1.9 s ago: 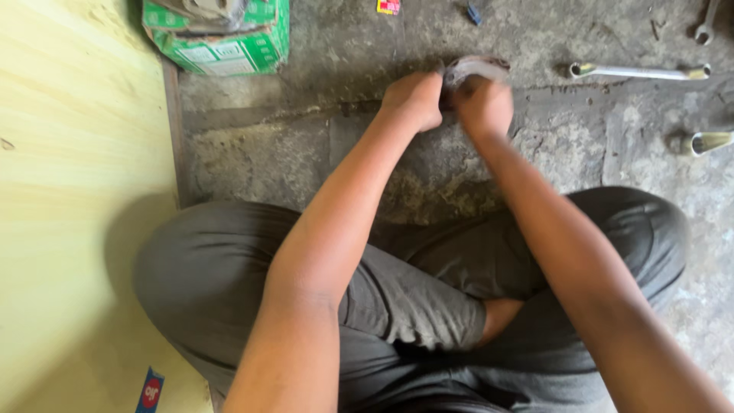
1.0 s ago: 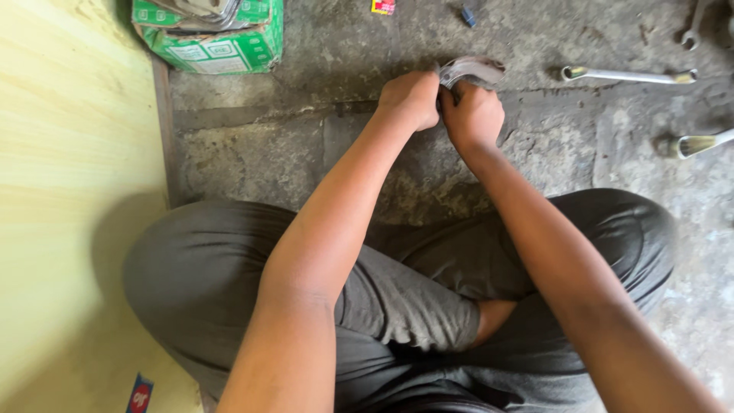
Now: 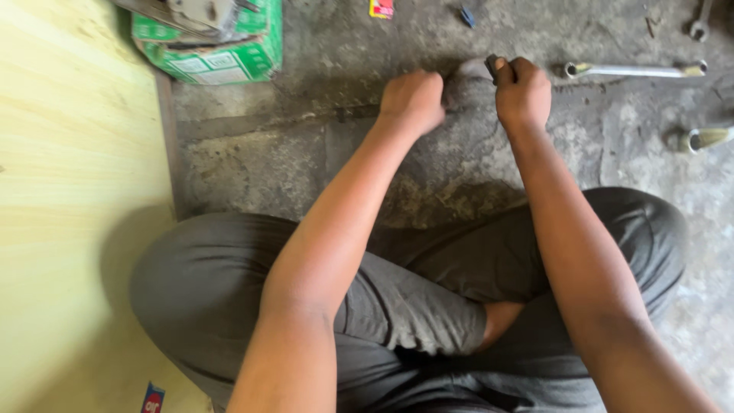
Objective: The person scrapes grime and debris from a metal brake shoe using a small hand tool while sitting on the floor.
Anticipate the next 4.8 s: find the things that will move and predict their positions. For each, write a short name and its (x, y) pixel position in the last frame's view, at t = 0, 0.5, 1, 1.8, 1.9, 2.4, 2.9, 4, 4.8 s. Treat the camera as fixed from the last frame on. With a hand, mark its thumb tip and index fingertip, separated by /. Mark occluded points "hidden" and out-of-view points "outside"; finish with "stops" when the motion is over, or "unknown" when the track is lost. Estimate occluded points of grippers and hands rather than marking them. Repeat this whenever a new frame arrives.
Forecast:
small dark scraping tool: (493, 67) (470, 83) (470, 82) (468, 85) (468, 82) (463, 82) (477, 72) (460, 108) (470, 81)
right hand: (493, 64)/(498, 81) (459, 80)/(472, 90) (462, 67)/(469, 78) (450, 71)/(466, 83) (450, 74)/(465, 89) (451, 73)/(465, 86) (464, 67)/(474, 79) (445, 106)/(454, 109) (456, 88)/(468, 97)

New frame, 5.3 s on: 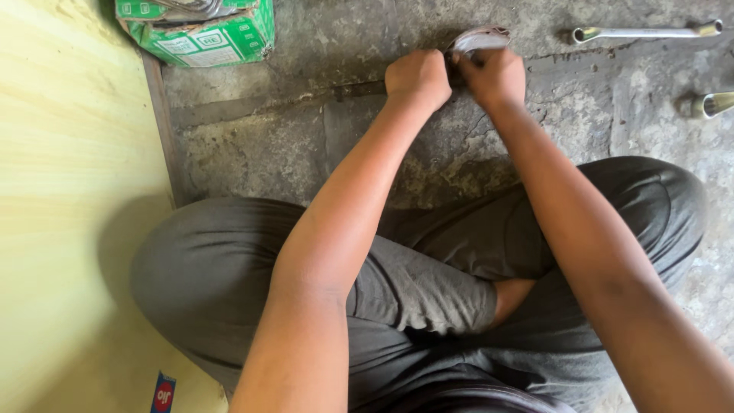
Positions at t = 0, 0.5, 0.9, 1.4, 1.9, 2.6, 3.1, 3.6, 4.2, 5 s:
small dark scraping tool: (474, 60) (468, 66) (479, 53) (472, 68) (472, 71) hidden hidden (455, 73) (459, 84) (471, 75)
left hand: (434, 84)/(431, 81) (438, 77)/(431, 75) (433, 83)/(429, 79) (435, 85)/(428, 78) (434, 84)/(429, 75) (431, 85)/(427, 80) (437, 77)/(424, 74) (437, 75)/(427, 77) (441, 73)/(428, 74) (433, 78)/(438, 51)
right hand: (455, 60)/(470, 71) (451, 65)/(469, 80) (460, 56)/(475, 68) (453, 61)/(471, 72) (462, 59)/(475, 68) (471, 42)/(480, 60) (454, 55)/(468, 69) (451, 63)/(465, 76) (463, 82)/(475, 82) (464, 84)/(468, 71)

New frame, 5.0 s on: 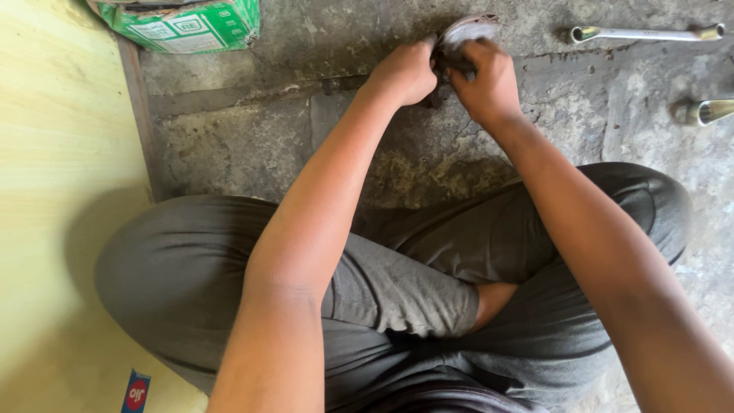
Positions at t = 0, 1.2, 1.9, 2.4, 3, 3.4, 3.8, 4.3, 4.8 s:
small dark scraping tool: (462, 68) (454, 64) (457, 60) (450, 83) (445, 94) (442, 83) (445, 59) (431, 100) (449, 60)
left hand: (424, 70)/(430, 43) (427, 72)/(435, 49) (426, 72)/(436, 38) (423, 55)/(434, 28) (425, 52)/(435, 26) (427, 52)/(438, 23) (421, 62)/(436, 31) (425, 56)/(435, 32) (425, 56)/(434, 37)
right hand: (455, 77)/(458, 63) (447, 80)/(452, 69) (450, 72)/(452, 58) (444, 77)/(447, 72) (436, 90)/(437, 78) (438, 85)/(444, 72) (437, 73)/(448, 68) (431, 93)/(429, 84) (436, 70)/(441, 64)

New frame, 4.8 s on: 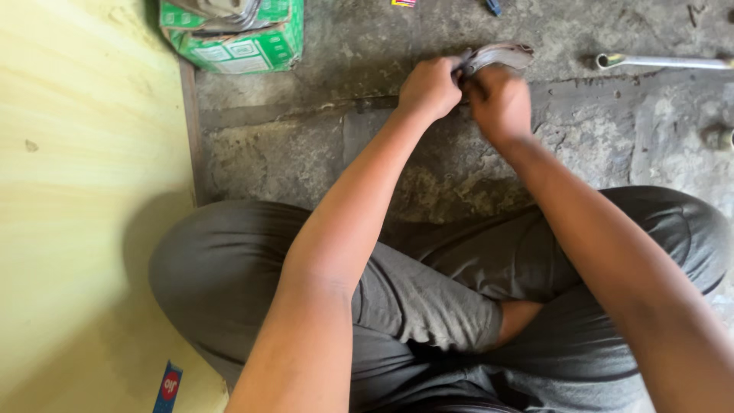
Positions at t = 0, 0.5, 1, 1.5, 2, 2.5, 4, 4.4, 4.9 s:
curved metal brake shoe: (474, 61) (469, 74) (476, 65) (481, 68) (482, 61) (473, 66) (479, 62) (473, 93) (484, 63)
small dark scraping tool: (476, 86) (466, 113) (475, 97) (484, 81) (495, 70) (479, 96) (481, 86) (498, 87) (511, 64)
left hand: (451, 81)/(460, 64) (456, 80)/(462, 65) (453, 85)/(464, 65) (461, 86)/(465, 75) (457, 81)/(459, 74) (461, 75)/(464, 61) (460, 80)/(464, 73) (456, 97)/(457, 92) (458, 81)/(459, 77)
right hand: (462, 94)/(468, 89) (458, 112)/(465, 105) (469, 100)/(470, 94) (479, 78)/(485, 78) (492, 79)/(500, 68) (466, 99)/(474, 94) (472, 90)/(474, 79) (484, 83)/(496, 84) (491, 71)/(502, 69)

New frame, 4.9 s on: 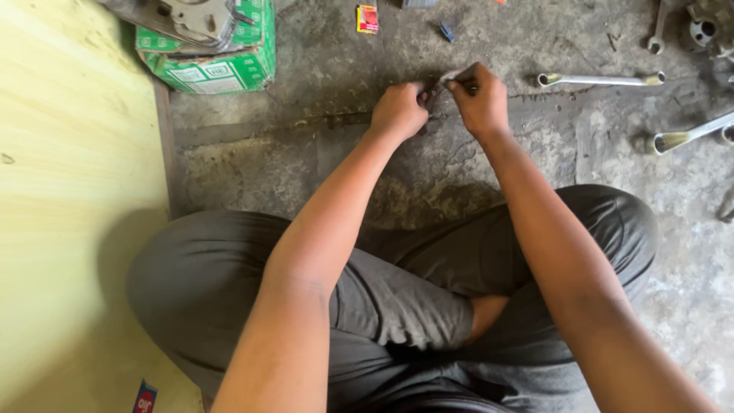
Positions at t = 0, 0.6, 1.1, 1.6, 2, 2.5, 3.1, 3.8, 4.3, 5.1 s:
small dark scraping tool: (466, 84) (464, 79) (461, 91) (444, 100) (442, 118) (437, 102) (454, 95) (442, 94) (441, 102) (448, 108)
left hand: (420, 101)/(422, 97) (423, 101)/(424, 97) (420, 112)/(423, 97) (422, 113)/(420, 70) (426, 116)/(425, 65) (426, 120)/(422, 73) (419, 116)/(421, 72) (420, 109)/(422, 70) stops
right hand: (449, 91)/(459, 89) (448, 87)/(453, 82) (446, 99)/(450, 93) (433, 104)/(445, 101) (437, 113)/(439, 107) (439, 108)/(443, 103) (448, 102)/(455, 95) (442, 99)/(440, 94) (442, 104)/(443, 101) (442, 109)/(447, 104)

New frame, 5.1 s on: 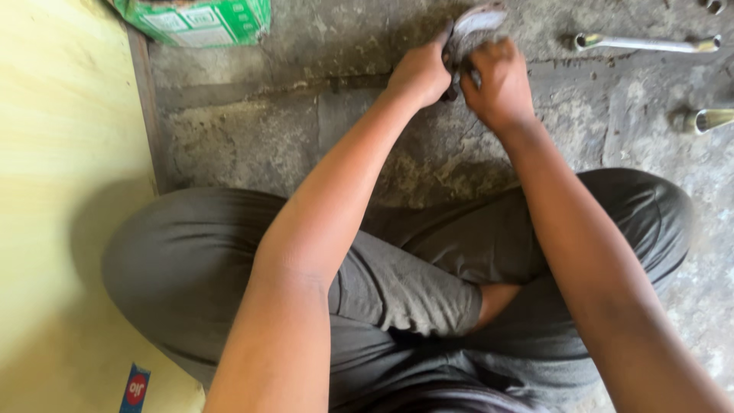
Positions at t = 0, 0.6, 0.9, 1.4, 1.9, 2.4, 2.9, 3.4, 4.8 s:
small dark scraping tool: (469, 70) (465, 63) (467, 64) (464, 79) (475, 57) (465, 81) (458, 74) (451, 97) (475, 82)
left hand: (436, 70)/(443, 23) (437, 64)/(443, 26) (439, 66)/(442, 27) (439, 61)/(444, 19) (428, 77)/(438, 25) (435, 56)/(437, 29) (444, 70)/(446, 45) (439, 58)/(444, 25) (443, 61)/(439, 46)
right hand: (463, 71)/(468, 66) (463, 72)/(465, 70) (465, 70)/(468, 68) (461, 78)/(466, 71) (464, 60)/(471, 52) (456, 85)/(466, 82) (450, 82)/(459, 80) (446, 96)/(456, 94) (469, 87)/(471, 76)

